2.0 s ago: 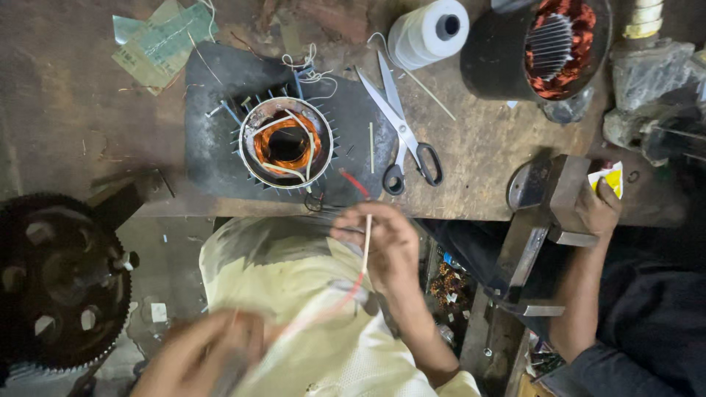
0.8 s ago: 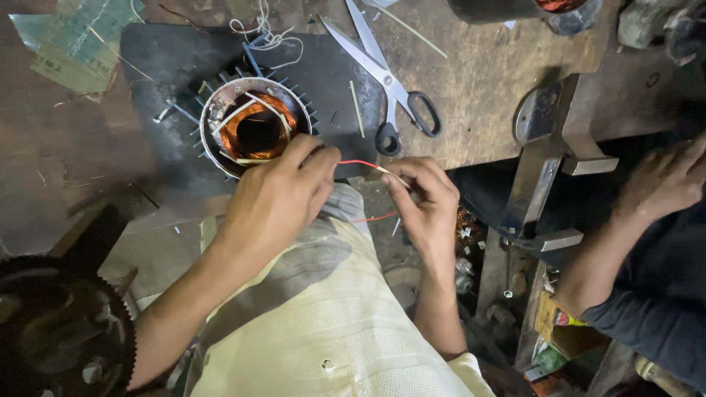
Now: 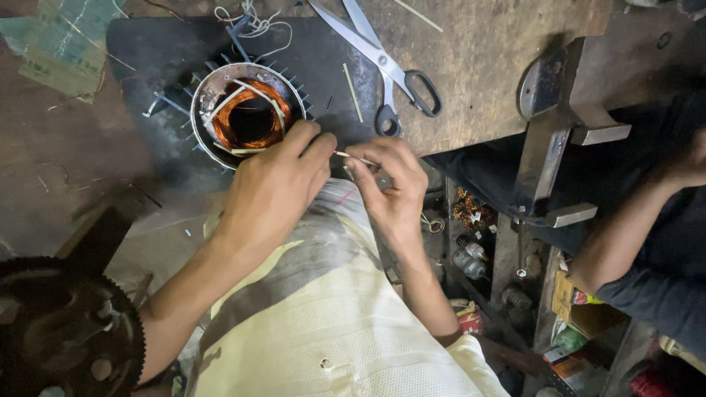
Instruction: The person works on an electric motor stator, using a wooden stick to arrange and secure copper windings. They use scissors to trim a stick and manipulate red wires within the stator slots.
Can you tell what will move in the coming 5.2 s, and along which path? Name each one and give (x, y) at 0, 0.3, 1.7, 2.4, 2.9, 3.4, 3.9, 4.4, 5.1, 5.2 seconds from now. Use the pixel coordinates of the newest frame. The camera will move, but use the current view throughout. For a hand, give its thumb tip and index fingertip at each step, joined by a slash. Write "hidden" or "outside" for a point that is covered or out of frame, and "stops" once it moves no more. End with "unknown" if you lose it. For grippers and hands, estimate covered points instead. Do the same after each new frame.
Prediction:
red wire: (344, 196) hidden (355, 227) (288, 146) (288, 146) (288, 146) (288, 146) (288, 146) (327, 187) (333, 188)
cream insulating sleeve stick: (355, 158) (350, 157) (369, 224) hidden hidden hidden (265, 311) stops
yellow and blue grease packet: (669, 100) (669, 100) (669, 100) (669, 100) (380, 120) (376, 141) (334, 216) (442, 92) (471, 141) (471, 141)
left hand: (327, 166)/(331, 141) (327, 164)/(328, 145) (321, 154)/(332, 138) (220, 130)/(215, 130) (227, 142)/(213, 140) (208, 124)/(175, 120) (210, 134)/(188, 132) (193, 184)/(192, 169) (349, 244)/(331, 221) (347, 239)/(335, 225)
right hand: (348, 160)/(355, 148) (353, 155)/(361, 145) (348, 181)/(362, 163) (326, 182)/(325, 180) (359, 127)/(363, 116) (371, 151)/(376, 148) (351, 215)/(351, 209) (470, 114)/(471, 93) (346, 237)/(341, 212) (339, 236)/(333, 218)

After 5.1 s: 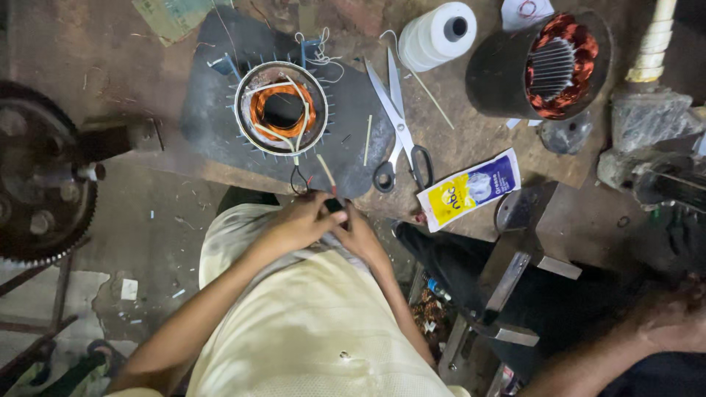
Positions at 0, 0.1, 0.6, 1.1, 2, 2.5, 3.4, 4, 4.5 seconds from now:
red wire: (334, 192) (339, 194) (380, 202) (337, 197) (278, 196) (268, 192) (208, 199) (215, 219) (201, 185)
cream insulating sleeve stick: (367, 140) (367, 140) (367, 140) (367, 140) (367, 140) (367, 140) (367, 140) (367, 140) (492, 103)
left hand: (345, 218)/(336, 197) (346, 209)/(338, 200) (334, 214)/(331, 227) (396, 282)/(387, 238) (370, 258)/(418, 226) (379, 233)/(382, 214) (318, 248)/(320, 229) (229, 304)/(232, 292) (375, 235)/(376, 217)
right hand: (338, 225)/(343, 203) (332, 222)/(334, 204) (351, 222)/(348, 218) (422, 260)/(433, 227) (425, 264)/(436, 254) (412, 252)/(446, 234) (353, 236)/(364, 228) (363, 127)/(375, 116) (449, 148)/(463, 137)

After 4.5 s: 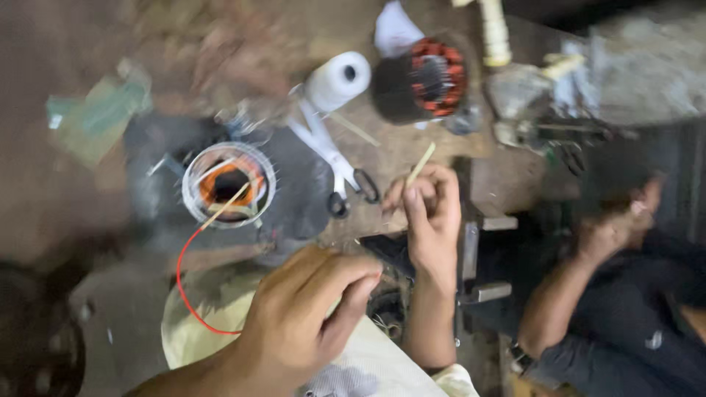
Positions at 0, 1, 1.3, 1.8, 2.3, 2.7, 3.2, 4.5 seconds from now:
red wire: (181, 285) (230, 256) (204, 254) (186, 257) (178, 263) (207, 270) (201, 261) (160, 262)
cream insulating sleeve stick: (420, 164) (425, 259) (420, 255) (404, 260) (391, 255) (387, 259) (383, 255) (372, 261)
left hand: (365, 285)/(363, 272) (371, 261)/(395, 233) (343, 258)/(356, 232) (321, 255)/(317, 236) (318, 262)/(312, 246) (320, 270)/(316, 250) (315, 270)/(311, 255) (306, 274)/(299, 259)
right hand: (395, 186)/(403, 172) (398, 266)/(401, 252) (404, 234)/(399, 230) (355, 246)/(349, 233) (340, 257)/(341, 244) (339, 247)/(342, 241) (348, 263)/(356, 250) (337, 274)/(340, 262)

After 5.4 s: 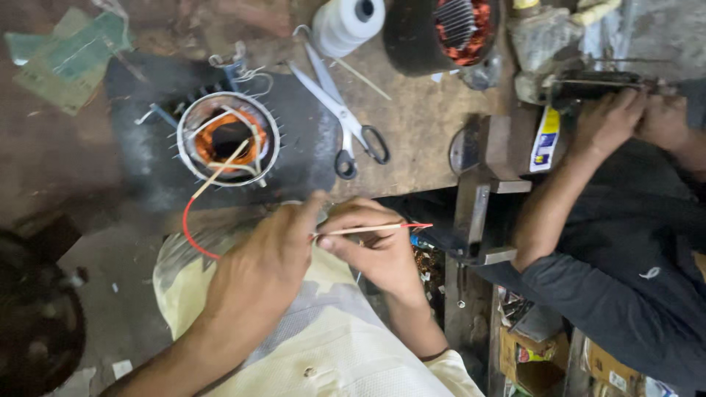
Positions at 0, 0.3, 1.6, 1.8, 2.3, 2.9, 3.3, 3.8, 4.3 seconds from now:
red wire: (189, 237) (205, 237) (215, 218) (212, 248) (197, 187) (219, 179) (126, 221) (234, 177) (142, 216)
left hand: (302, 254)/(309, 197) (331, 274)/(339, 203) (223, 240)/(230, 224) (197, 222)/(205, 213) (196, 193)/(190, 184) (197, 173)/(192, 164) (207, 173)/(195, 150) (217, 166)/(211, 154) (222, 177)/(215, 148)
right hand: (329, 252)/(330, 240) (330, 239)/(329, 223) (246, 238)/(244, 221) (210, 187)/(174, 159) (241, 158)/(240, 149) (252, 188)/(245, 181) (254, 193)/(253, 187) (261, 185)/(260, 188) (259, 187)/(259, 183)

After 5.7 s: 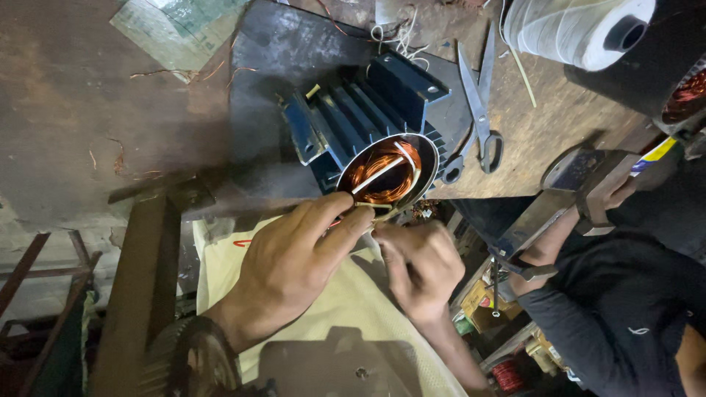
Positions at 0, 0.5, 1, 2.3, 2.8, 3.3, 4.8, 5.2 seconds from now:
red wire: (240, 243) (236, 235) (233, 232) (331, 221) (332, 212) (330, 204) (353, 202) (336, 200)
left hand: (347, 242)/(364, 207) (354, 231)/(362, 197) (348, 231)/(361, 203) (353, 207)/(346, 194) (352, 202)/(349, 184) (356, 201)/(349, 187) (355, 202)/(354, 182) (355, 198)/(347, 186)
right hand: (377, 232)/(386, 223) (390, 226)/(391, 218) (392, 218)/(388, 210) (376, 225)/(377, 203) (368, 230)/(373, 211) (369, 227)/(375, 206) (364, 226)/(375, 216) (367, 228)/(376, 209)

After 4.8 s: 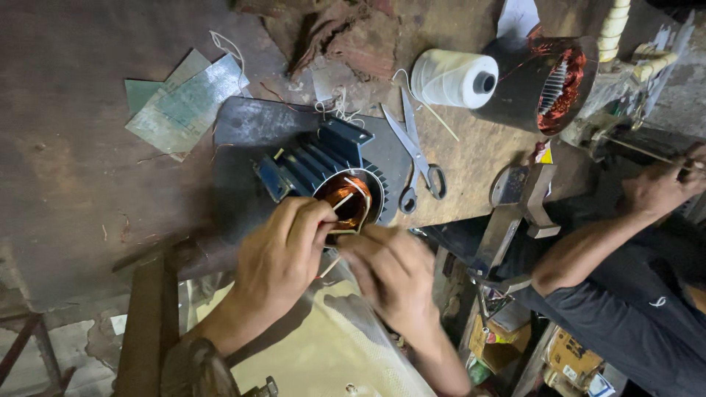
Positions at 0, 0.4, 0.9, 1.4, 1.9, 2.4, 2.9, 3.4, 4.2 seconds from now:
red wire: (328, 224) (315, 224) (314, 224) (316, 226) (317, 284) (312, 283) (313, 253) (313, 223) hidden
right hand: (339, 241)/(344, 229) (341, 240)/(344, 223) (347, 226)/(349, 213) (342, 229)/(341, 213) (342, 234)/(344, 219) (344, 241)/(347, 227) (346, 233)/(348, 220) (336, 225)/(338, 209) (342, 229)/(342, 217)

